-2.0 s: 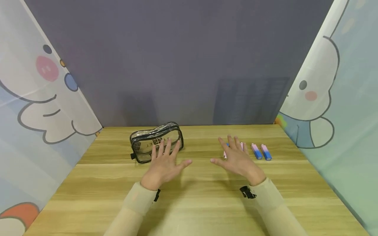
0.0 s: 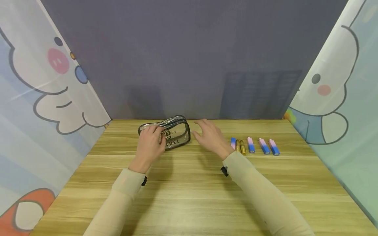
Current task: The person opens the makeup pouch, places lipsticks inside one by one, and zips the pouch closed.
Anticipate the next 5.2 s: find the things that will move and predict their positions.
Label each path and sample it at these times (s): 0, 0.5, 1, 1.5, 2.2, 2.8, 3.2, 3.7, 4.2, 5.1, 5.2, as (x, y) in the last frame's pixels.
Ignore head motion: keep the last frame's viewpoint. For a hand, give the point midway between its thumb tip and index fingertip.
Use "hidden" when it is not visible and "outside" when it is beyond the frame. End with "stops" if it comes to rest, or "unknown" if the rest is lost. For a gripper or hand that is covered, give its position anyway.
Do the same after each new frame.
clear makeup pouch with black trim: (165, 134) (165, 134) (165, 135) (165, 135) (172, 136) (180, 135) (184, 136) (188, 135) (194, 136) stops
left hand: (161, 133) (151, 131) (145, 134) (142, 134) (149, 134) (158, 133) (162, 132) (167, 132) (173, 132) stops
right hand: (193, 127) (189, 125) (187, 125) (185, 126) (192, 130) (200, 131) (204, 132) (209, 132) (215, 134) (209, 131) (206, 132)

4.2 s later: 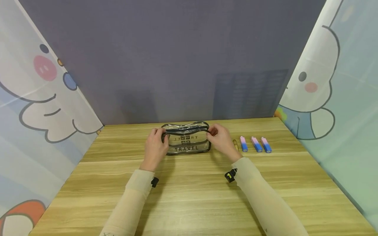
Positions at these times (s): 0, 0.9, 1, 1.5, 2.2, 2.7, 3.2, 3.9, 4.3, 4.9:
clear makeup pouch with black trim: (186, 138) (188, 138) (188, 138) (190, 138) (193, 139) stops
left hand: (165, 135) (167, 136) (166, 136) (168, 136) (171, 136) (170, 137) (165, 138) (166, 143) (166, 146) (166, 148)
right hand: (207, 134) (201, 132) (198, 133) (186, 134) (180, 137) (176, 137) (176, 138) stops

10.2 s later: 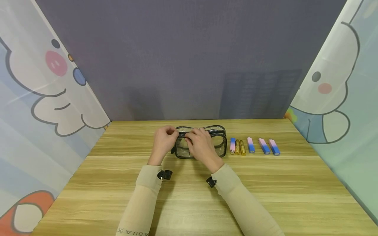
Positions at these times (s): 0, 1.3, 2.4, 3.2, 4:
right hand: (184, 140) (198, 141) stops

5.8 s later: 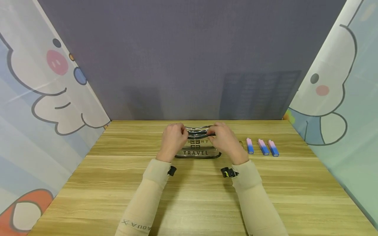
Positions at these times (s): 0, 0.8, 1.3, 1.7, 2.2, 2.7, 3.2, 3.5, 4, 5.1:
left hand: (183, 134) (187, 134) (190, 134) (193, 134) (196, 134) (195, 137) (193, 141) stops

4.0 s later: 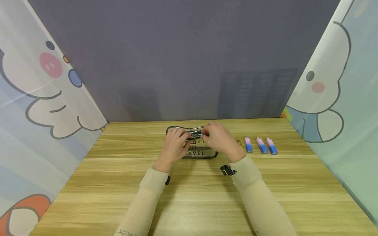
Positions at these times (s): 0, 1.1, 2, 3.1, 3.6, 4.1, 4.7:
right hand: (201, 137) (193, 135) (194, 134) (198, 134) (199, 134) (202, 133) (205, 133)

